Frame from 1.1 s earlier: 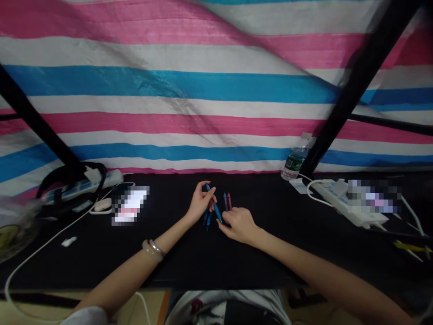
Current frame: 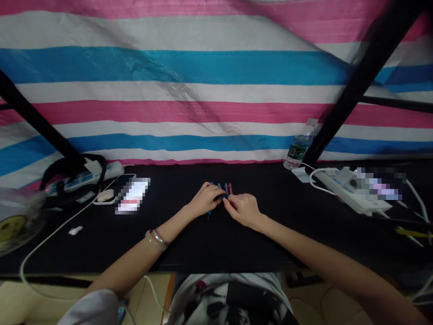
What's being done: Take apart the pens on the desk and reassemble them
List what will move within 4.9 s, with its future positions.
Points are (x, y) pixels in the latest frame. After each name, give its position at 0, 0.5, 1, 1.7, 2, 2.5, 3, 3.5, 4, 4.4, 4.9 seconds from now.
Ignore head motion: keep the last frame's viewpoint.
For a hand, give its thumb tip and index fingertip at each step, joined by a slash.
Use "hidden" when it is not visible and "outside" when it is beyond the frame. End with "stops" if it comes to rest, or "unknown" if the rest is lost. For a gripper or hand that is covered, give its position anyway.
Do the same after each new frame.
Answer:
blue retractable pen: (210, 211) (210, 211) (210, 211) (210, 211) (210, 211) (210, 211) (210, 211) (210, 211) (211, 199) (208, 181) (215, 176)
left hand: (221, 199)/(227, 196) (222, 201)/(228, 198) (223, 203)/(230, 197) (225, 204)/(229, 199) (227, 204)/(229, 200) (226, 204)/(228, 200) (227, 205)/(232, 196) (223, 196)/(224, 194) (215, 193)/(211, 195) (207, 177)/(206, 182) (209, 178)/(208, 179)
right hand: (225, 201)/(229, 206) (233, 194)/(230, 188) (232, 194)/(230, 187) (231, 195)/(228, 187) (232, 197)/(228, 186) (233, 195)/(229, 185) (232, 196)/(229, 186) (232, 196)/(229, 185) (232, 196)/(229, 186) (231, 193)/(229, 184) (233, 186)/(228, 185)

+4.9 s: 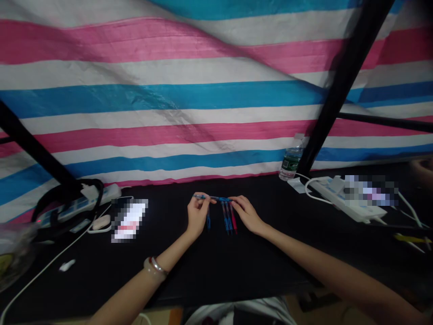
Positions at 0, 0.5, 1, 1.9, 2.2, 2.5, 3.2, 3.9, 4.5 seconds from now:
blue retractable pen: (215, 199) (226, 197) (228, 199) (229, 199) (229, 198) (228, 198) (224, 198) (224, 199) (220, 196)
left hand: (209, 197)/(208, 198) (209, 195)/(212, 200) (211, 196)/(212, 208) (211, 196)/(213, 206) (212, 197)/(214, 207) (212, 196)/(216, 207) (207, 193)/(213, 207) (207, 192)/(213, 208) (201, 192)/(204, 205)
right hand: (233, 203)/(228, 202) (243, 192)/(245, 204) (245, 190)/(251, 205) (244, 190)/(250, 206) (245, 190)/(250, 205) (244, 190)/(248, 204) (238, 198)/(237, 197) (237, 197)/(234, 197) (241, 200)/(236, 196)

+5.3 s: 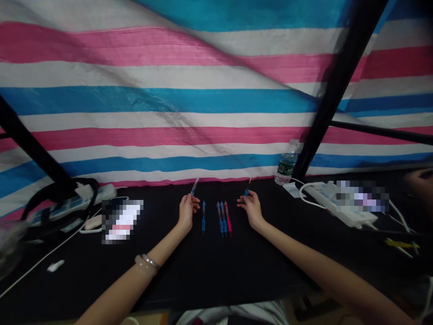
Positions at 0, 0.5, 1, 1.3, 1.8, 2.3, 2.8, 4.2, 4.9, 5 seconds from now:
blue retractable pen: (195, 187) (201, 188) (210, 195) (213, 198) (214, 199) (217, 202) (218, 202) (218, 204) (218, 200) (218, 200)
left hand: (192, 193)/(193, 198) (198, 194)/(199, 198) (199, 193)/(199, 207) (201, 194)/(200, 209) (203, 194)/(204, 207) (202, 195)/(205, 201) (202, 195)/(203, 204) (203, 195)/(203, 208) (202, 195)/(204, 203) (202, 195)/(204, 202)
right hand: (244, 196)/(247, 192) (243, 197)/(246, 193) (239, 202)/(239, 199) (239, 203)/(238, 201) (239, 204)/(236, 201) (233, 205)/(228, 202) (231, 206)/(227, 202) (232, 203)/(231, 213) (236, 201)/(237, 211) (236, 200)/(238, 213)

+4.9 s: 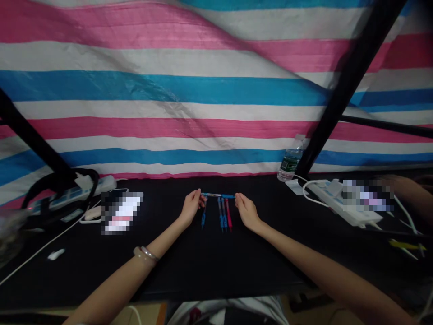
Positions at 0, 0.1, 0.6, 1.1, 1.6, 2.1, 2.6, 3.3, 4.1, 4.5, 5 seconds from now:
blue retractable pen: (219, 195) (219, 194) (216, 194) (216, 195) (218, 198) (216, 199) (215, 199) (216, 197) (211, 201) (210, 204) (209, 206)
left hand: (202, 189)/(204, 197) (202, 189)/(204, 196) (200, 188)/(201, 195) (199, 187)/(201, 195) (200, 188)/(203, 197) (202, 189)/(204, 198) (199, 187)/(203, 197) (218, 200)/(216, 191) (211, 194)/(203, 181) stops
right hand: (237, 196)/(238, 206) (237, 195)/(239, 208) (237, 197)/(234, 202) (236, 198)/(234, 203) (229, 203)/(228, 203) (229, 203)/(227, 209) (227, 206)/(224, 205) (224, 209)/(222, 207) (234, 198)/(228, 197) stops

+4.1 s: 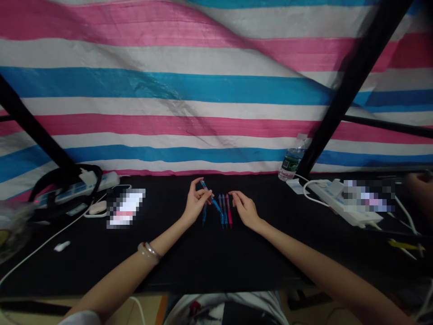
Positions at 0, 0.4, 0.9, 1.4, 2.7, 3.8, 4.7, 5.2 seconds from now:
blue retractable pen: (212, 198) (211, 202) (210, 203) (210, 202) (213, 203) (216, 211) stops
left hand: (212, 191)/(204, 178) (211, 190)/(206, 180) (211, 189)/(206, 180) (210, 189)/(204, 180) (213, 195)/(209, 186) (217, 206)/(215, 208) (217, 204)/(214, 213) (218, 204)/(214, 214)
right hand: (235, 195)/(228, 194) (235, 195)/(229, 194) (234, 195)/(229, 194) (234, 196)/(229, 195) (221, 214)/(227, 220) (232, 198)/(232, 207) (230, 202)/(227, 200) (229, 202)/(226, 198)

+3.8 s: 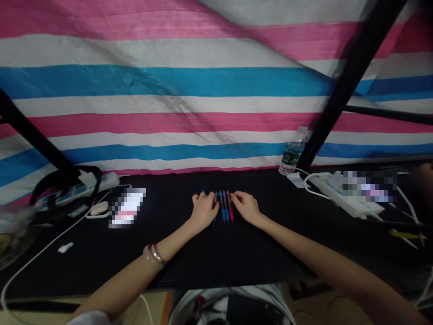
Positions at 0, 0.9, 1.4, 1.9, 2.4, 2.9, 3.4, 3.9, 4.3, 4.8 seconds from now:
blue retractable pen: hidden hidden hidden hidden (204, 207) (206, 185) (218, 191) (222, 193) (220, 190) (218, 192)
left hand: (218, 203)/(215, 205) (218, 201)/(214, 210) (218, 201)/(215, 210) (218, 199)/(215, 207) (205, 197)/(204, 187) (208, 190)/(202, 176) (215, 202)/(222, 198) (218, 200)/(223, 193) (215, 194)/(216, 192) (214, 193)/(213, 194)
right hand: (232, 194)/(233, 203) (230, 199)/(227, 196) (230, 199)/(226, 194) (230, 199)/(227, 194) (230, 200)/(227, 194) (231, 198)/(228, 193) (239, 192)/(238, 176) (238, 193)/(231, 184) (234, 194)/(230, 186) (232, 194)/(226, 191)

